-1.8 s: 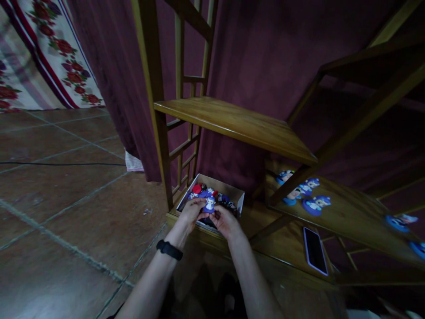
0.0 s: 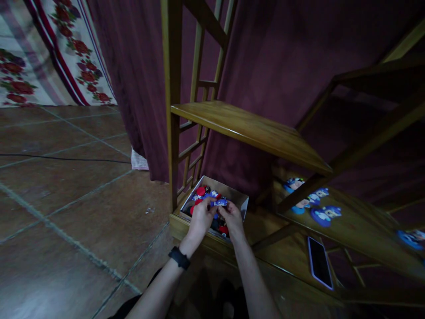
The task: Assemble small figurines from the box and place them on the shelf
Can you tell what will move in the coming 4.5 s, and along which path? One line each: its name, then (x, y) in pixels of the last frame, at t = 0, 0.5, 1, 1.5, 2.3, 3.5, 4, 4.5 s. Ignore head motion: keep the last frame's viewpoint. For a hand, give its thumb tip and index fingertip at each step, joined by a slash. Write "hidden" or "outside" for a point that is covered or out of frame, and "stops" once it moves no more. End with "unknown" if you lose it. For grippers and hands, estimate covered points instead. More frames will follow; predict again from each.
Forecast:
left hand: (218, 207)/(219, 202) (213, 205)/(212, 201) (213, 202)/(214, 199) (214, 203)/(214, 198) (219, 208)/(217, 202) (220, 201)/(218, 196) (218, 203)/(215, 198) (217, 200)/(214, 195)

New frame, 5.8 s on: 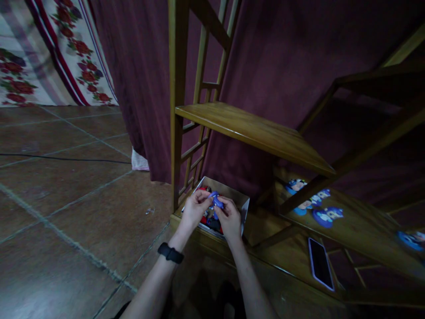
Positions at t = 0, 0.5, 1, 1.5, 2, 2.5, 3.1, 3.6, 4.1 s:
purple and white figurine: (216, 199) (216, 200) (216, 201) (221, 202) (223, 203) (225, 205) (225, 204) (225, 200) (225, 201)
left hand: (215, 199)/(212, 198) (214, 199)/(213, 198) (214, 202)/(212, 198) (220, 205)/(218, 203) (219, 204)/(220, 204) (221, 206)/(222, 205) (223, 205)/(221, 204) (224, 204)/(220, 198) (224, 204)/(220, 198)
right hand: (217, 208)/(218, 199) (216, 209)/(216, 198) (222, 206)/(220, 199) (226, 205)/(221, 204) (230, 204)/(226, 205) (230, 207)/(229, 206) (232, 206)/(231, 205) (224, 206)/(227, 198) (224, 206)/(227, 197)

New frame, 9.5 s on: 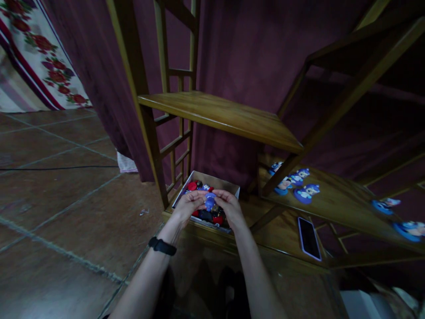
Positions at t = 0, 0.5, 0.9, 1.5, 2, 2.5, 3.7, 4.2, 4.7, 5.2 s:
purple and white figurine: (210, 201) (210, 203) (210, 205) (210, 201) (208, 196) (206, 197) (215, 242) (212, 277) (215, 276) (220, 284)
left hand: (208, 198)/(209, 194) (209, 201)/(210, 198) (210, 202)/(210, 200) (209, 200)/(210, 195) (208, 197)/(207, 196) (205, 198)/(204, 197) (210, 249)/(209, 246) (207, 281)/(204, 272) (212, 289)/(204, 273) (216, 300)/(210, 282)
right hand: (215, 198)/(213, 193) (214, 201)/(212, 196) (213, 203)/(211, 199) (214, 202)/(215, 196) (214, 198)/(213, 197) (208, 207)/(205, 198) (224, 260)/(219, 245) (218, 286)/(216, 271) (217, 289)/(217, 273) (217, 298)/(219, 277)

